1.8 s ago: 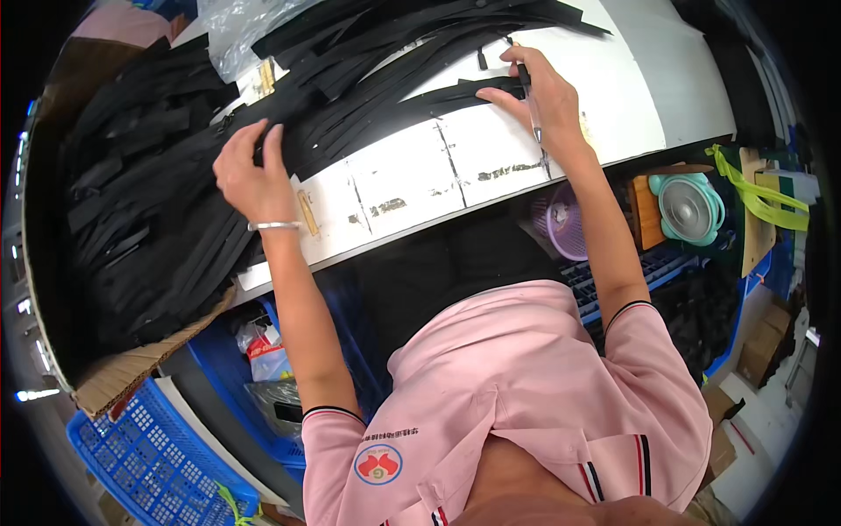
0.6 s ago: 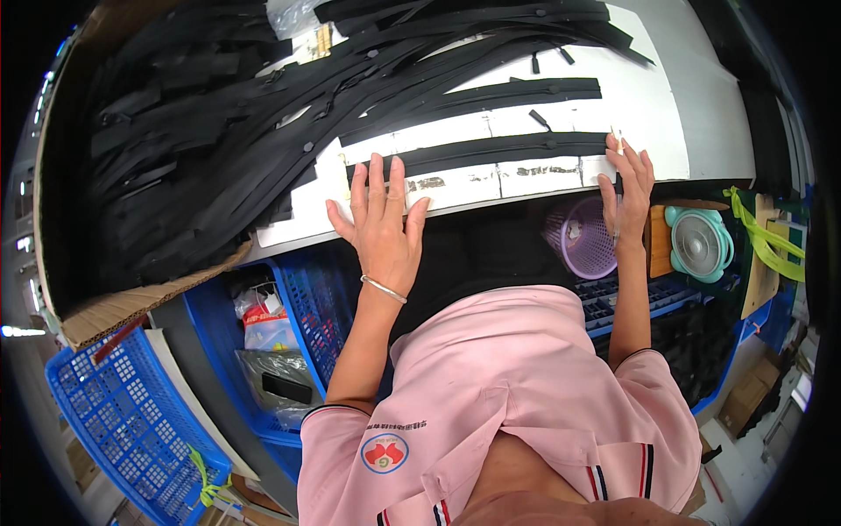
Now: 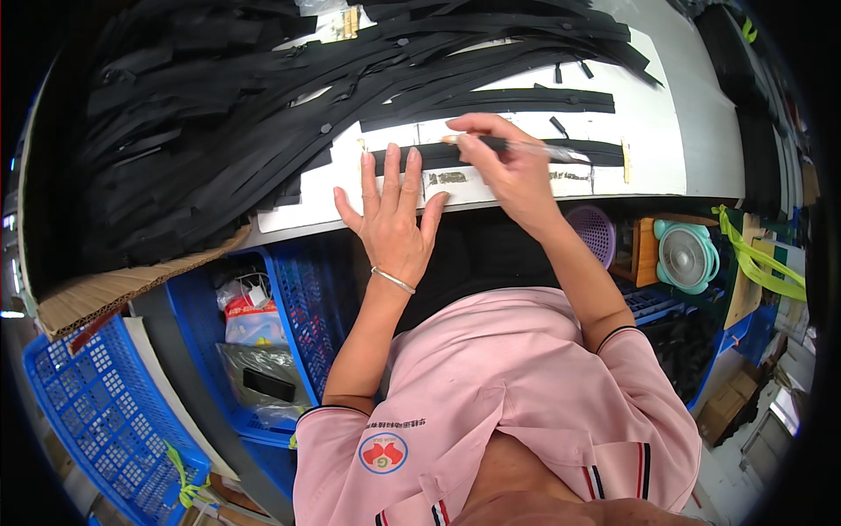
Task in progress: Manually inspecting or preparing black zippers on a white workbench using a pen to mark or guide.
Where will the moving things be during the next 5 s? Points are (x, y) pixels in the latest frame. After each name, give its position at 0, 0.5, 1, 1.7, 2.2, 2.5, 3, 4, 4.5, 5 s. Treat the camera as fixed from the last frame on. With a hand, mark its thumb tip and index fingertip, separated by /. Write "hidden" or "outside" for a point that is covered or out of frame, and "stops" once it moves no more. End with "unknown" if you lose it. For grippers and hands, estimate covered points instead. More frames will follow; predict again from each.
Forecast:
pen with black grip: (515, 147) (480, 146) (471, 153) (565, 141) (562, 143) (553, 140) (625, 139) (618, 158) (613, 152) (633, 176)
black zipper: (497, 151) hidden hidden (493, 153) (495, 152) (494, 148) (492, 147) (489, 153) (487, 151) (482, 88)
right hand: (461, 142)/(455, 133) (434, 146)/(434, 141) (432, 160)/(435, 160) (529, 129)/(525, 139) (524, 131)/(523, 133) (516, 138)/(519, 146) (599, 127)/(587, 133) (590, 140)/(587, 148) (586, 146)/(582, 154) (611, 143)/(603, 128)

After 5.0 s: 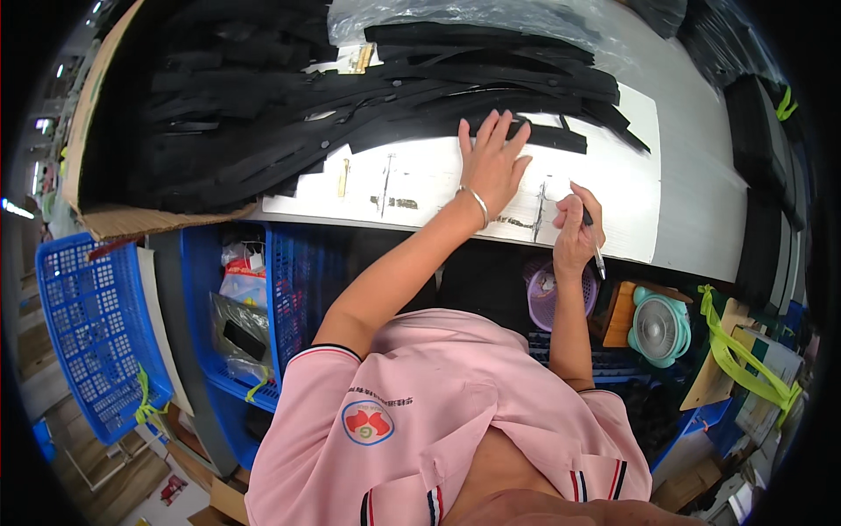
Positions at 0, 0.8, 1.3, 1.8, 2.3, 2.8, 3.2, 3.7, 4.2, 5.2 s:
pen with black grip: (591, 234) (587, 225) (560, 244) (544, 253) (561, 257) (460, 188) (448, 182) (438, 184) (512, 199) (512, 200)
black zipper: hidden (316, 152) (378, 163) (464, 185) (461, 190) stops
left hand: (525, 162)/(524, 132) (337, 147)/(328, 142) (418, 166)/(416, 154) (446, 223)/(448, 187) (409, 220)/(389, 179) (415, 222)/(393, 181) (417, 222)/(395, 181) (416, 223)/(393, 181) (412, 222)/(390, 181) (457, 199)/(458, 191)
right hand: (575, 199)/(572, 184) (569, 190)/(566, 181) (552, 204)/(563, 189) (539, 231)/(562, 207) (560, 236)/(571, 213) (417, 177)/(415, 172) (412, 174)/(415, 173) (404, 184)/(407, 184) (474, 181)/(472, 183) (480, 186)/(480, 196)

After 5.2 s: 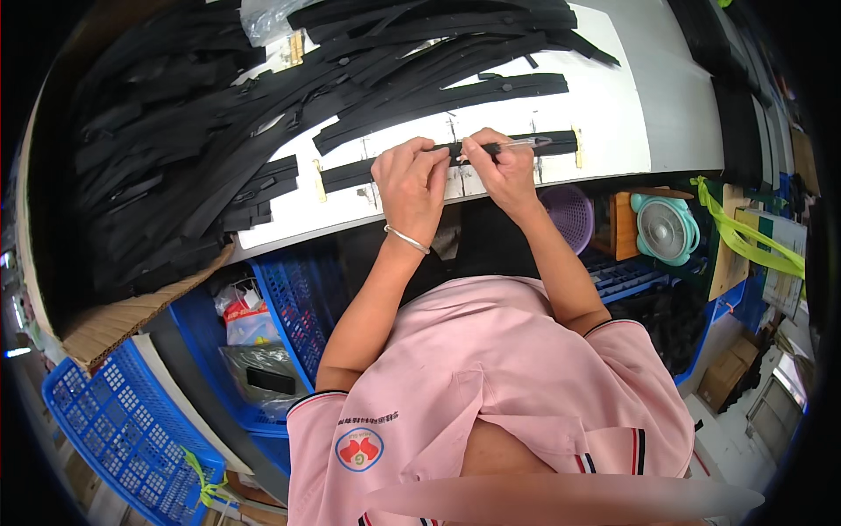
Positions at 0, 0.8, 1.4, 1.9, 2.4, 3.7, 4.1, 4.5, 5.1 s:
pen with black grip: (503, 147) (583, 133) (568, 139) (570, 141) (593, 158) (577, 163) (543, 200) (572, 193) (529, 171)
black zipper: (449, 154) (450, 153) (442, 158) (439, 159) (436, 108) (441, 102) stops
black zipper: hidden hidden hidden hidden hidden (389, 163) (433, 156) (446, 156) (445, 156)
left hand: (444, 163)/(443, 155) (438, 161)/(438, 153) (516, 155)/(518, 147) (516, 156)/(520, 142) (481, 111)/(484, 94) (411, 152)/(406, 146) (430, 165)/(427, 143) (384, 201)/(360, 168) (388, 199)/(366, 166)
right hand: (465, 142)/(468, 153) (552, 121)/(544, 127) (536, 127)/(534, 135) (538, 138)/(537, 149) (564, 127)/(557, 119) (558, 127)/(558, 115) (525, 186)/(535, 159) (556, 176)/(566, 153) (487, 158)/(479, 143)

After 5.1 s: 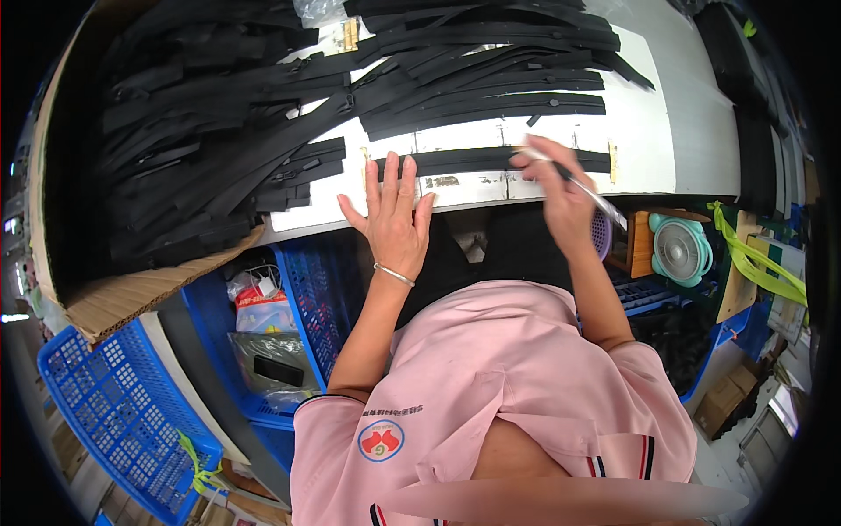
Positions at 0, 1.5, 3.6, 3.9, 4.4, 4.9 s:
pen with black grip: (570, 181) (532, 155) (611, 164) stops
right hand: (532, 165)/(524, 149) (496, 147)/(491, 146) (582, 150)/(580, 153) (577, 151)/(577, 151) (573, 152)/(573, 148) (578, 160)/(576, 161)

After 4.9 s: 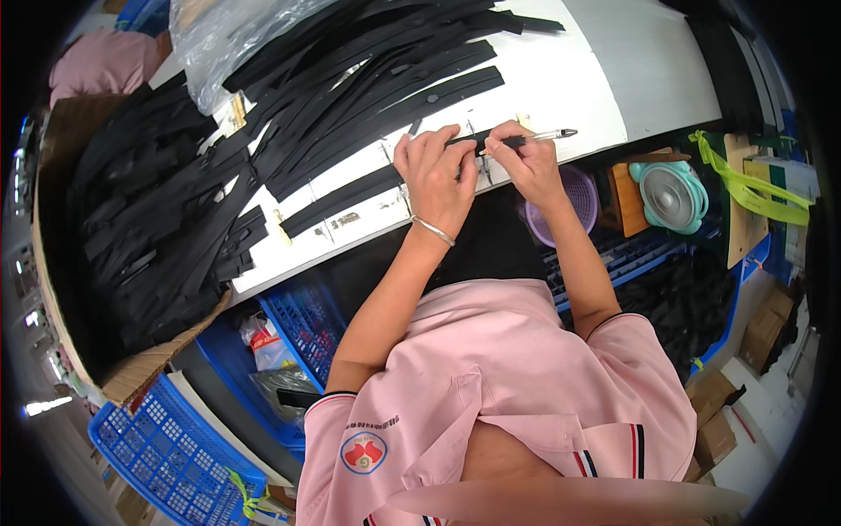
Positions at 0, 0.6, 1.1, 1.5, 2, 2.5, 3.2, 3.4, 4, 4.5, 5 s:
pen with black grip: (528, 139) (551, 142) (547, 141) (510, 146) (486, 226) (527, 204) (540, 194) (520, 188) (375, 183) (379, 181) (400, 178)
black zipper: (397, 175) (395, 131) (390, 138) stops
black zipper: hidden hidden hidden (261, 214) (344, 211) (394, 176) stops
left hand: (470, 155)/(471, 147) (445, 136)/(446, 118) (266, 176)/(253, 170) (292, 189)/(280, 180) (404, 189)/(413, 172) (360, 216)/(362, 192) (366, 228)/(335, 207) (367, 227)/(336, 206) (372, 225)/(329, 206) stops
right hand: (490, 145)/(492, 145) (509, 134)/(508, 135) (504, 132)/(502, 129) (482, 123)/(476, 105) (467, 188)/(466, 167) (510, 167)/(510, 146) (533, 157)/(524, 141) (494, 153)/(488, 134) (342, 197)/(341, 190) (345, 201)/(349, 195) (362, 193)/(362, 201)

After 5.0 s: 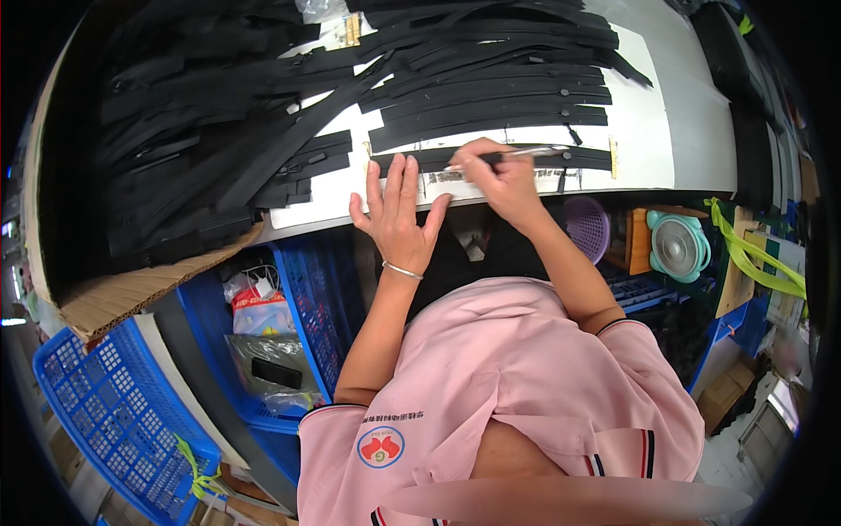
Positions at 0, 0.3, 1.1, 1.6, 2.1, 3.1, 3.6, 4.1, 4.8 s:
pen with black grip: (506, 156) (555, 147) (554, 149) (554, 152) (618, 169) (604, 167) (601, 166) (605, 170) (620, 180)
black zipper: (491, 156) (495, 156) (497, 155) (499, 156) (498, 155) (495, 160) (492, 160) (491, 159) (479, 95)
left hand: (445, 196)/(410, 163) (443, 199)/(408, 164) (491, 163)/(488, 158) (487, 164)/(486, 160) (480, 164)/(478, 157) (560, 161)/(562, 155) (556, 160)/(559, 153) (558, 159)/(562, 154) (547, 86)/(537, 52)
right hand: (462, 158)/(457, 165) (521, 135)/(515, 141) (518, 139)/(517, 149) (518, 154)/(515, 161) (595, 149)/(584, 150) (579, 149)/(577, 150) (579, 148)/(577, 147) (580, 156)/(576, 161) (593, 159)/(585, 164)

